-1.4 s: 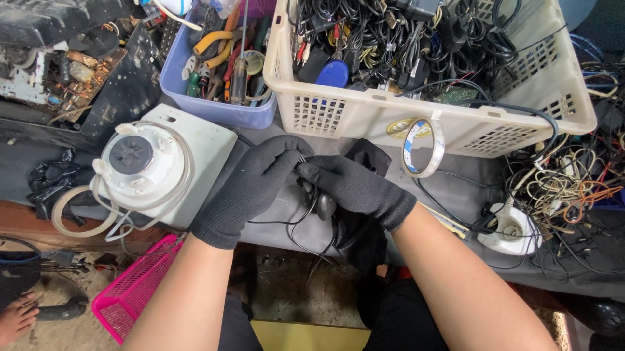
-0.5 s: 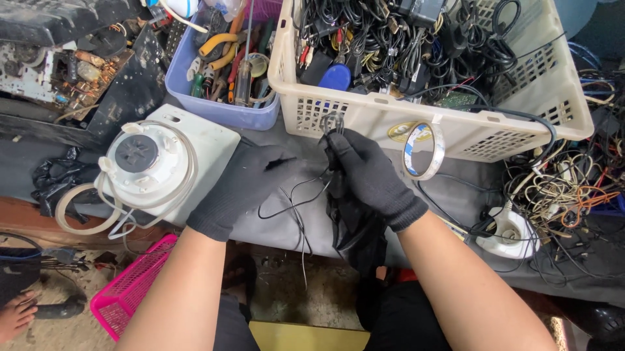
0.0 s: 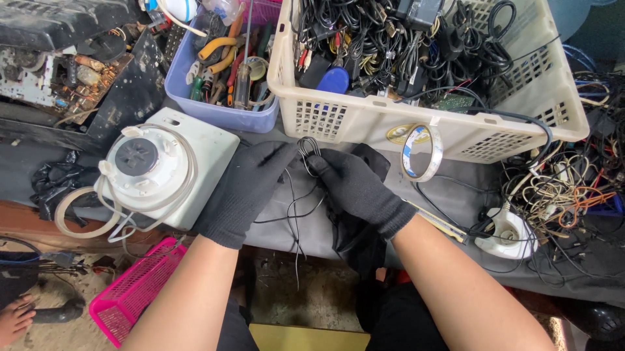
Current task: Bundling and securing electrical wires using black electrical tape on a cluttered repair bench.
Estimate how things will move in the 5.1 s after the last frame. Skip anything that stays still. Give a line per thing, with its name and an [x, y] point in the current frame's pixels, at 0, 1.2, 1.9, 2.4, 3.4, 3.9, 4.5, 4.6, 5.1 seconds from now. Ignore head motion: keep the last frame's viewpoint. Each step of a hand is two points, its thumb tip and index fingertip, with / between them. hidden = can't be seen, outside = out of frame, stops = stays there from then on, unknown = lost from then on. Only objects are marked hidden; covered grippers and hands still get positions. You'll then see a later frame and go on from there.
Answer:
black power adapter with thin cable: [314, 171] [313, 179] [313, 179] [314, 181] [333, 160] [324, 166] [311, 171] [313, 167] [317, 161]
left hand: [298, 138]/[294, 161] [302, 150]/[306, 147] [306, 147]/[307, 142] [306, 151]/[307, 145] [323, 181]/[326, 168] [300, 166]/[297, 173] [296, 148]/[300, 150] [298, 148]/[301, 142] [311, 155]/[308, 148]
right hand: [309, 151]/[307, 162] [308, 172]/[314, 191] [309, 172]/[306, 186] [306, 178]/[309, 196] [328, 132]/[322, 149] [312, 147]/[317, 163] [312, 161]/[315, 176] [317, 158]/[313, 172] [314, 147]/[314, 155]

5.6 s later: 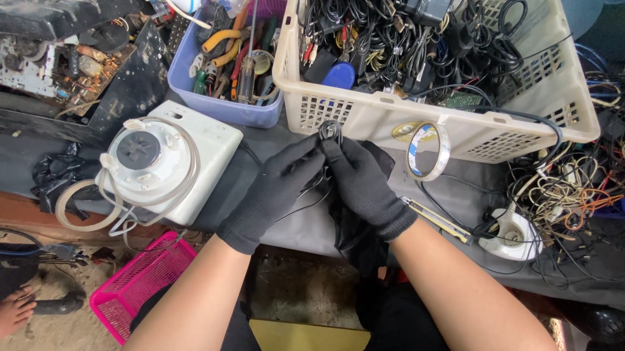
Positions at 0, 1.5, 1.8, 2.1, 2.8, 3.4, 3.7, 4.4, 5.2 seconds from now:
black power adapter with thin cable: [326, 156] [308, 167] [308, 172] [321, 174] [323, 165] [317, 173] [319, 173] [335, 157] [329, 151]
left hand: [324, 158]/[326, 142] [290, 143]/[286, 139] [283, 140]/[281, 137] [290, 140]/[289, 131] [307, 142]/[314, 138] [275, 124]/[282, 130] [290, 131]/[302, 141] [300, 149]/[302, 158] [316, 168]/[316, 119]
right hand: [320, 137]/[317, 151] [299, 160]/[304, 168] [301, 170]/[306, 179] [312, 161]/[312, 179] [323, 140]/[316, 155] [313, 158]/[315, 179] [315, 155]/[315, 171] [324, 148]/[329, 139] [311, 138]/[306, 148]

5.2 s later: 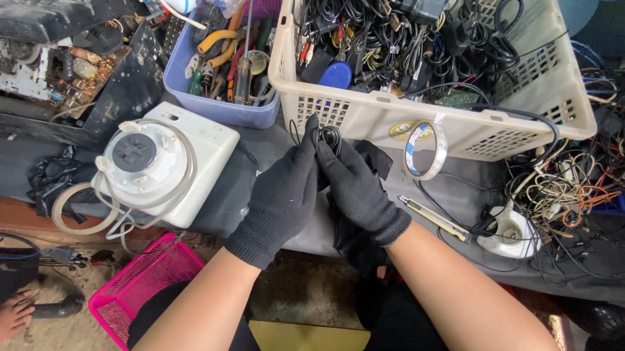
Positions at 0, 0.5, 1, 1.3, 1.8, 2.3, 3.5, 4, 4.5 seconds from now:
black power adapter with thin cable: [325, 152] [331, 153] [357, 147] [349, 153] [310, 175] [315, 183] [346, 152] [327, 152] [340, 150]
left hand: [312, 170]/[313, 120] [323, 181]/[316, 127] [296, 149]/[301, 140] [312, 187]/[316, 190] [287, 165]/[283, 172] [284, 149]/[291, 155] [282, 135]/[271, 149] [312, 155]/[315, 159] [327, 172]/[321, 171]
right hand: [307, 139]/[302, 149] [322, 130]/[314, 147] [366, 117]/[350, 135] [350, 118]/[340, 140] [299, 172]/[294, 176] [300, 171]/[305, 189] [346, 120]/[344, 140] [324, 138]/[321, 157] [332, 131]/[333, 149]

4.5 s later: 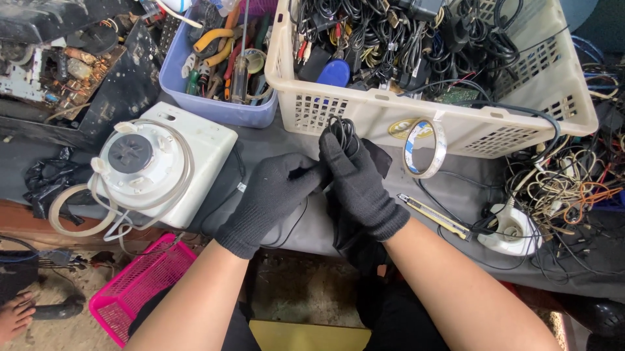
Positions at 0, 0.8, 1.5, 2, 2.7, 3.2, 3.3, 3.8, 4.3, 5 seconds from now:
black power adapter with thin cable: [338, 148] [313, 178] [323, 187] [317, 185] [318, 178] [304, 171] [304, 169] [323, 152] [333, 154] [319, 152]
left hand: [325, 170]/[319, 170] [325, 170]/[333, 151] [315, 172]/[322, 166] [298, 161]/[308, 156] [311, 173]/[311, 158] [297, 165]/[294, 155] [298, 164]/[294, 158] [319, 162]/[310, 159] [308, 163]/[310, 167] [280, 138]/[284, 142]
right hand: [330, 128]/[331, 148] [293, 183]/[305, 191] [298, 189]/[306, 193] [306, 169]/[304, 186] [312, 179]/[304, 178] [303, 173]/[293, 152] [306, 176]/[298, 158] [315, 146]/[314, 139] [332, 136]/[329, 129] [308, 144]/[311, 152]

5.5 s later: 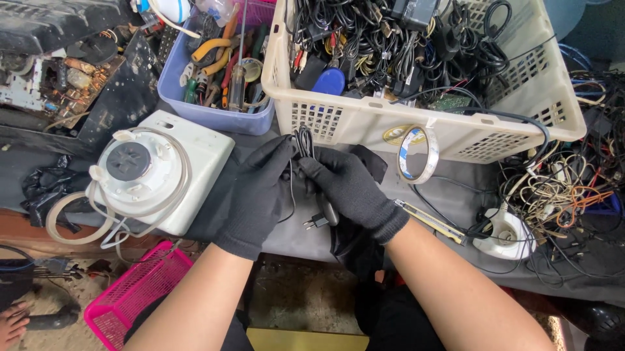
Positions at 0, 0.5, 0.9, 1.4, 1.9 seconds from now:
black power adapter with thin cable: [306, 168] [299, 172] [305, 167] [303, 169] [328, 150]
left hand: [290, 141]/[295, 138] [292, 147]/[295, 136] [297, 146]/[302, 128] [295, 139]/[300, 126] [321, 176]/[320, 189]
right hand: [305, 157]/[307, 174] [289, 170]/[288, 181] [300, 159]/[296, 163] [293, 166]/[290, 173] [320, 143]/[324, 163]

